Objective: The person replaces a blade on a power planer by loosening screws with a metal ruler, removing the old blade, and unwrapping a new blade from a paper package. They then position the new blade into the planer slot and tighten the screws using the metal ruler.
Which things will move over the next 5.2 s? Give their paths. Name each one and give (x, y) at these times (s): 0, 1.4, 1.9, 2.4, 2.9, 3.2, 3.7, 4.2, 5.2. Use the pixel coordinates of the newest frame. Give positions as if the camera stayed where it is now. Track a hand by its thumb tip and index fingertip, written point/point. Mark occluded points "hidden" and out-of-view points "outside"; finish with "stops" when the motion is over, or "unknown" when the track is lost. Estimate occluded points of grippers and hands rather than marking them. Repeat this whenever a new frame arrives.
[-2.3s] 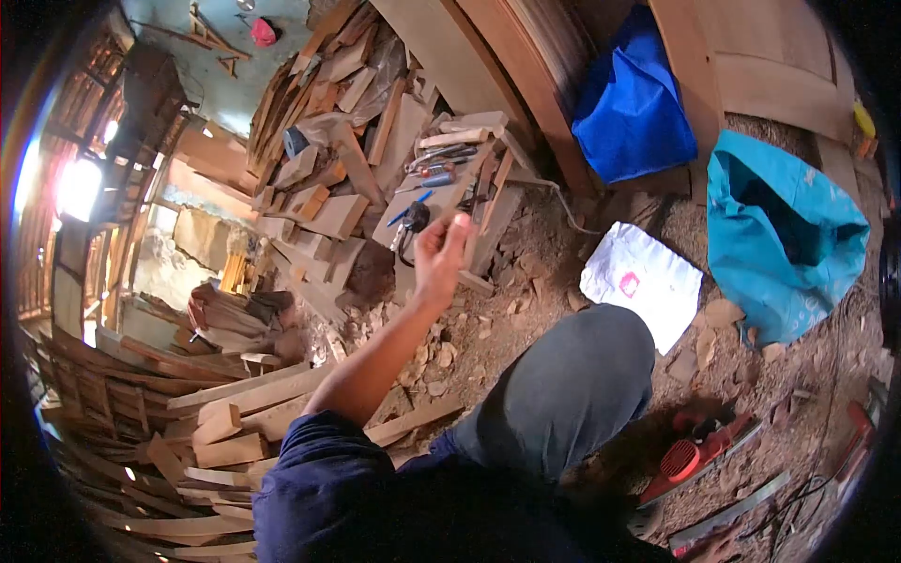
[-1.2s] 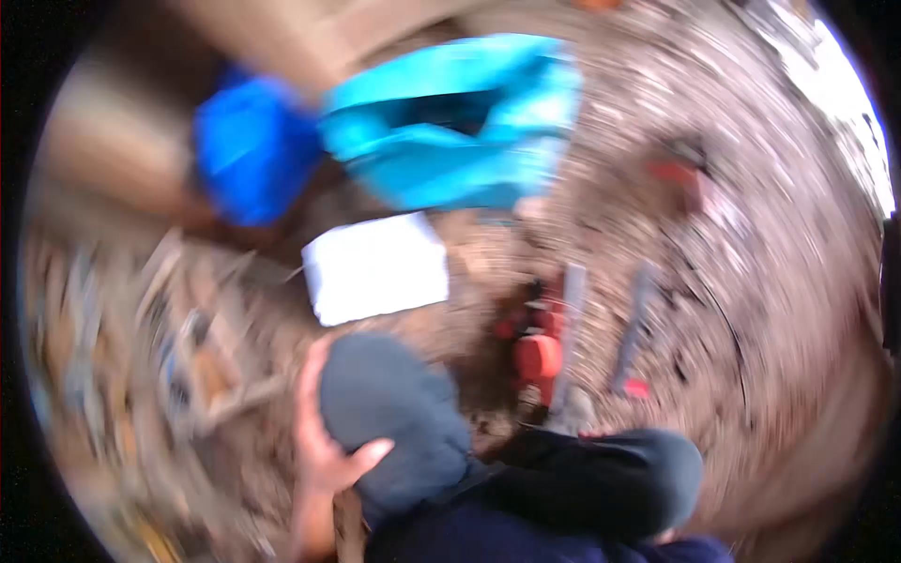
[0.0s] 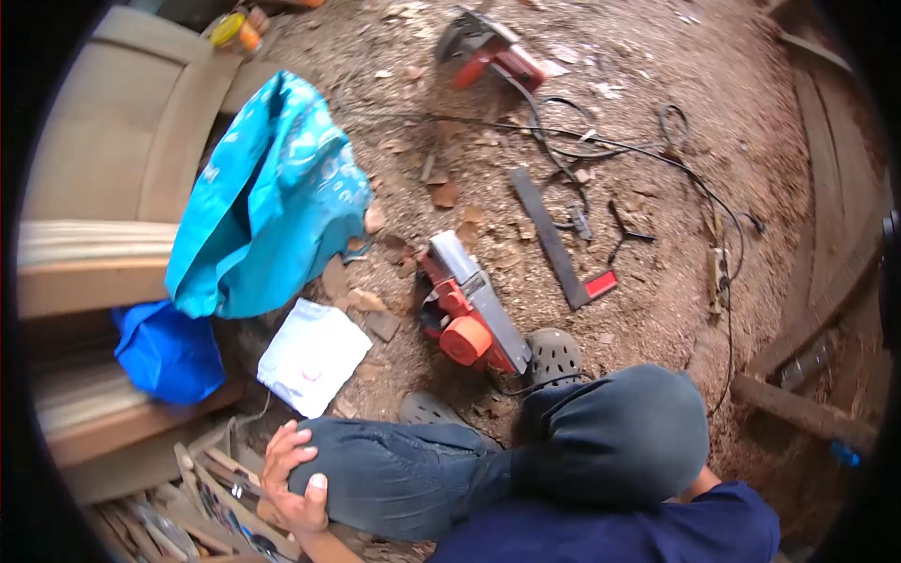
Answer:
metal try square with red handle: (553, 249) (570, 253) (511, 272) (490, 274) (476, 284) (477, 287) (476, 287) (476, 286) (486, 276)
left hand: (325, 478)/(312, 454) (559, 355)/(547, 334) (557, 359)/(552, 310) (543, 352)/(546, 316) (534, 356)/(534, 320) (534, 357)/(533, 323) (536, 354)/(532, 321) (535, 354)/(532, 321) (540, 338)/(536, 311)
right hand: (597, 429)/(586, 413) (610, 315)/(586, 284) (583, 341)/(566, 318) (545, 287)/(543, 285) (488, 268)/(495, 279) stops

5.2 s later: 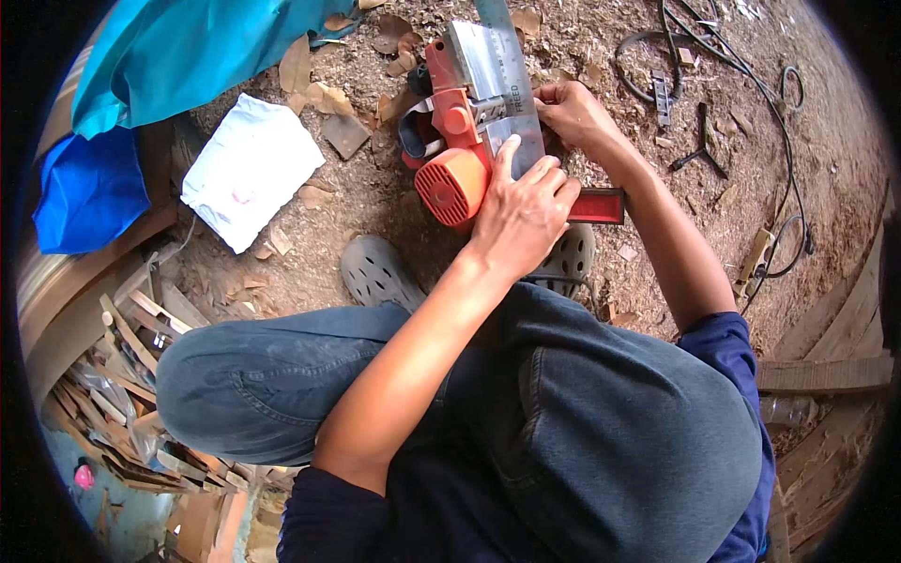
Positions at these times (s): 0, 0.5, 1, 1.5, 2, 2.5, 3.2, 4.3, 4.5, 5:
metal try square with red handle: (520, 104) (518, 105) (519, 105) (520, 105) (520, 103) (521, 103) (522, 105) (522, 102) (522, 103) (576, 87)
right hand: (522, 101)/(522, 110) (523, 104)/(520, 109) (523, 108)/(519, 109) (524, 104)/(520, 107) (522, 103)/(521, 108) (522, 103)/(521, 107) (529, 110)/(519, 102) (527, 104)/(526, 100) (538, 99)/(538, 106) (606, 184)/(595, 178)

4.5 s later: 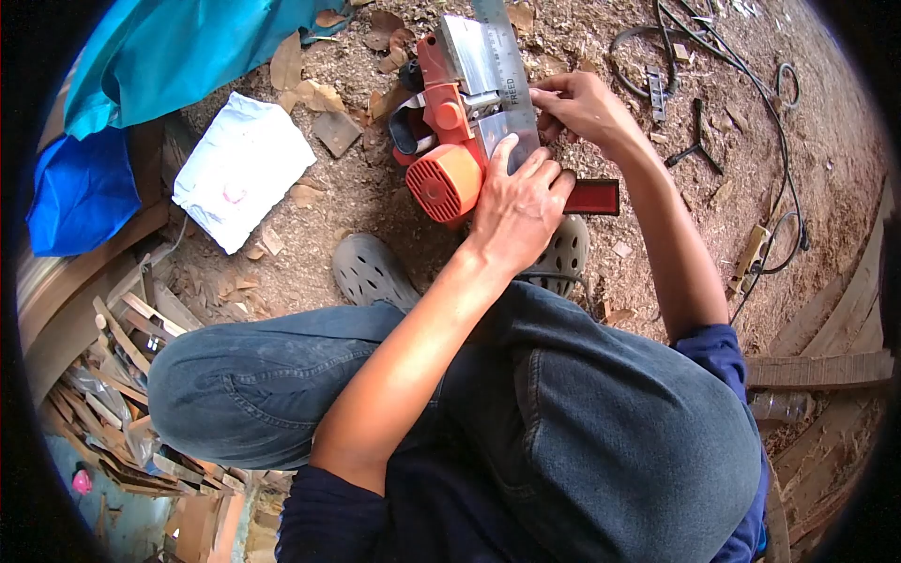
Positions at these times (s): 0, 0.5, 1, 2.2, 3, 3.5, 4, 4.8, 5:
metal try square with red handle: (515, 99) (569, 82) (575, 77) stops
left hand: (555, 212)/(565, 176) (574, 196)/(596, 161) (468, 114)/(455, 77) (463, 114)/(447, 81) (470, 121)/(450, 76) (473, 121)/(451, 77) stops
right hand: (531, 95)/(531, 102) (600, 179)/(590, 174) (622, 150)/(614, 137) (491, 106)/(487, 96) (493, 112)/(486, 102) (496, 113)/(489, 105) (489, 112)/(488, 103) (485, 110)/(483, 100) (482, 109)/(486, 103)

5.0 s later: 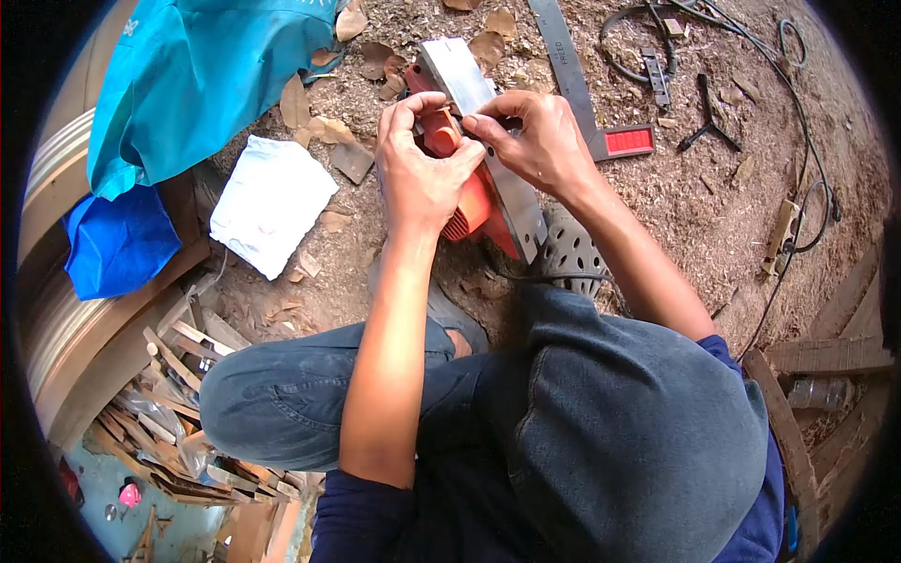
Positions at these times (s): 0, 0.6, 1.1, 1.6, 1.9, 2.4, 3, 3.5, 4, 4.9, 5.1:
right hand: (474, 126)/(479, 119) (474, 129)/(475, 121) (481, 129)/(479, 118) (487, 127)/(483, 117) (486, 127)/(483, 118) (490, 127)/(483, 120) (484, 128)/(484, 119) (476, 128)/(479, 118) (477, 128)/(480, 121) (483, 132)/(480, 123) (571, 121)/(562, 96)

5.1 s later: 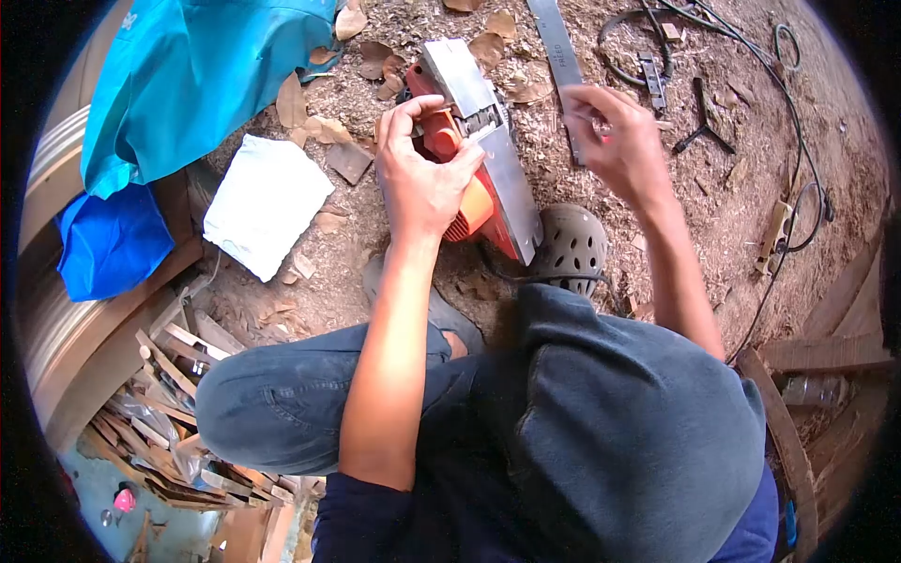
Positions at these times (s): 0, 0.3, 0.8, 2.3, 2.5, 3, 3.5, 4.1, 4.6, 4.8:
metal try square with red handle: (566, 70) (569, 79) (557, 81) (487, 122) stops
left hand: (471, 147)/(440, 107) (465, 141)/(433, 106) (619, 228)/(624, 147) (560, 256)/(580, 205) (561, 254)/(580, 202) (565, 246)/(579, 196) stops
right hand: (570, 122)/(562, 98) (631, 161)/(616, 124) (641, 198)/(620, 156) (504, 104)/(511, 114) (504, 105)/(510, 117) (502, 104)/(509, 118) (503, 109)/(508, 115) stops

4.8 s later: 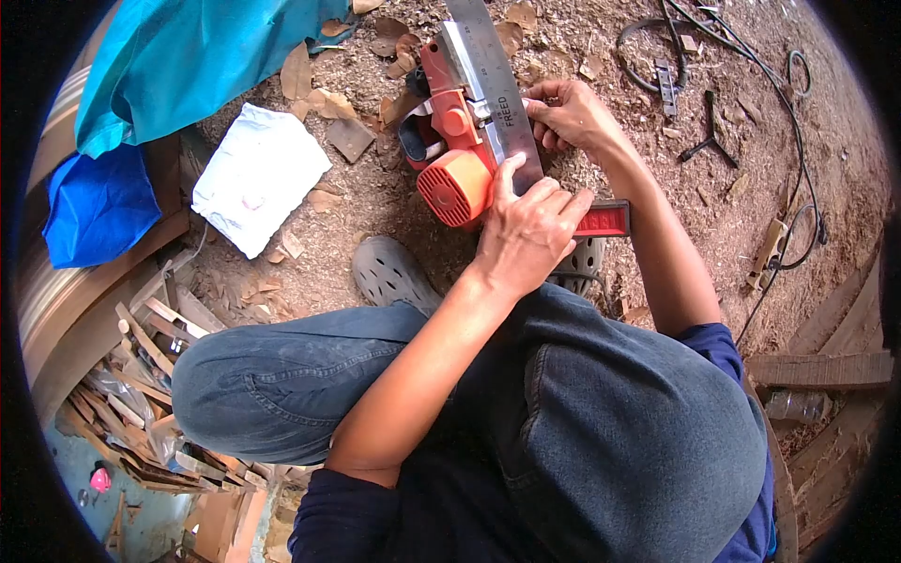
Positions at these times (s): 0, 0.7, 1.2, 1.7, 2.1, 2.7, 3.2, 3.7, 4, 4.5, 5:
metal try square with red handle: (505, 111) (514, 102) (521, 100) (521, 102) (521, 104) (521, 101) (520, 100) (522, 102) (520, 98) (504, 110) (506, 115)
left hand: (566, 241)/(587, 192) (570, 228)/(588, 184) (572, 224)/(585, 189) (578, 228)/(586, 192) (580, 231)/(589, 193) (581, 229)/(588, 193) (579, 227)/(586, 193) (580, 230)/(590, 193) (578, 225)/(587, 187) (576, 241)/(588, 193) (572, 247)/(586, 201)

